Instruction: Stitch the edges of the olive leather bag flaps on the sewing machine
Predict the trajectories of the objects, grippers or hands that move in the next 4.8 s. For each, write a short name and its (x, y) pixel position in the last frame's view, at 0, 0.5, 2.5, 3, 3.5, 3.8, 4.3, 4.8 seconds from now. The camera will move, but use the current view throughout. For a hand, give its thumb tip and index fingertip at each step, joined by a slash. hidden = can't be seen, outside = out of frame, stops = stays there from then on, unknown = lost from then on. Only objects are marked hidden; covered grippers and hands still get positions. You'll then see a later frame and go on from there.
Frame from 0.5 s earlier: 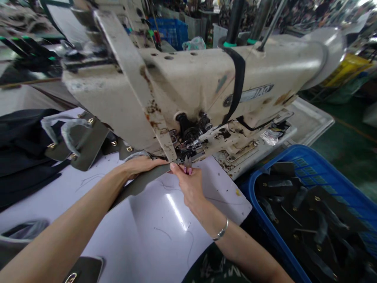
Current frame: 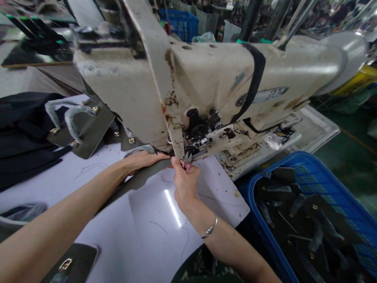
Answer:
olive leather flap with wrapped handle: (138, 179) (149, 207) (187, 186) (187, 196) (185, 195) (186, 195) (186, 188) (183, 182)
pink thread snips: (187, 161) (189, 161) (202, 166) (199, 168) (205, 168) (204, 165) (204, 160) (200, 156)
right hand: (173, 158)/(174, 168) (174, 158)/(173, 165) (181, 170)/(183, 176) (182, 170)/(183, 173) (187, 176)/(187, 175) (188, 173)/(195, 181) (186, 168)/(189, 173) (182, 160)/(189, 165)

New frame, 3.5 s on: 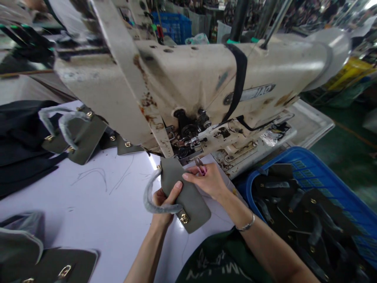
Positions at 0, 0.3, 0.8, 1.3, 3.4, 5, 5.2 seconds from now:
olive leather flap with wrapped handle: (183, 195) (184, 196) (183, 189) (180, 182) (152, 173) (168, 176) (167, 174)
pink thread snips: (201, 167) (200, 165) (200, 160) (196, 156) (190, 158) (188, 163) (187, 161)
left hand: (181, 184)/(180, 180) (179, 176)/(182, 176) (175, 168)/(177, 168) unknown
right hand: (184, 176)/(184, 175) (184, 173)/(192, 181) (182, 169)/(186, 173) (177, 160)/(185, 166) (176, 162)/(176, 166) (170, 167)/(177, 168) (171, 165)/(174, 164)

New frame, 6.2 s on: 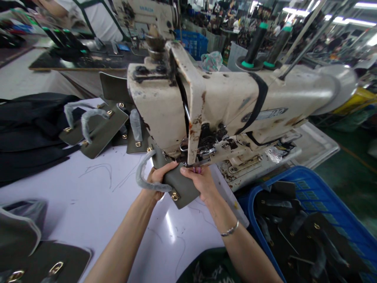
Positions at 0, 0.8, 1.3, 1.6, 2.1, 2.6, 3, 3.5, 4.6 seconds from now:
olive leather flap with wrapped handle: (176, 178) (173, 172) (172, 170) (173, 169) (176, 174) (175, 172) (172, 169) (174, 169) (157, 157)
pink thread snips: (199, 165) (205, 161) (203, 160) (203, 161) (203, 165) (204, 167) (203, 167) (205, 171) (197, 170)

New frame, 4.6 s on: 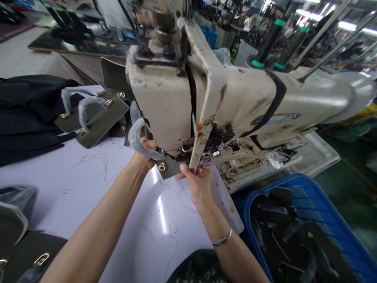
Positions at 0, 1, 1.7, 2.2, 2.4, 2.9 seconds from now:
olive leather flap with wrapped handle: (156, 153) (148, 145) (145, 148) (140, 175) (148, 185) (159, 188)
left hand: (167, 138)/(165, 135) (161, 135)/(157, 135) (157, 145)/(156, 143) (154, 169)/(149, 167) (158, 178)/(154, 177) (161, 203)/(163, 208)
right hand: (181, 166)/(180, 175) (176, 162)/(172, 176) (177, 162)/(176, 174) (182, 166)/(187, 180) (185, 168)/(188, 179) (187, 174)/(184, 181)

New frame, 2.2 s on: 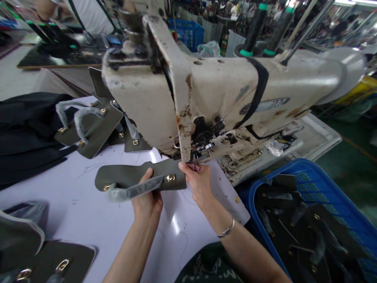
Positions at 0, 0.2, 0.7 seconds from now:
olive leather flap with wrapped handle: (141, 178) (151, 186) (162, 187)
pink thread snips: (195, 166) (198, 164) (199, 173)
left hand: (155, 170)/(150, 169) (160, 178)/(156, 178) (166, 202)/(169, 206)
right hand: (181, 164)/(188, 176) (184, 166)/(189, 176) (187, 172)/(185, 178)

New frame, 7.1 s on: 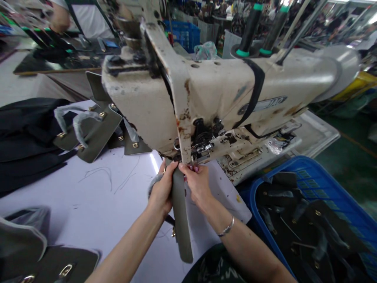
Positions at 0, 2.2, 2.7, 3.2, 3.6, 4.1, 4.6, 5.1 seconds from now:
olive leather flap with wrapped handle: (180, 211) (172, 196) (161, 166) (166, 168) (166, 168) (166, 168) hidden hidden
olive leather flap with wrapped handle: (21, 242) (21, 242) (21, 242) outside (115, 191) (154, 180) (153, 162) (152, 151)
pink thread snips: hidden hidden hidden hidden (153, 199) (185, 178) (197, 177) (194, 167)
left hand: (179, 163)/(175, 159) (160, 163)/(153, 157) (167, 152)/(170, 153) (2, 238)/(3, 242) (96, 233)/(91, 221) (150, 190)/(150, 185) (158, 170)/(150, 164) (158, 155)/(149, 150)

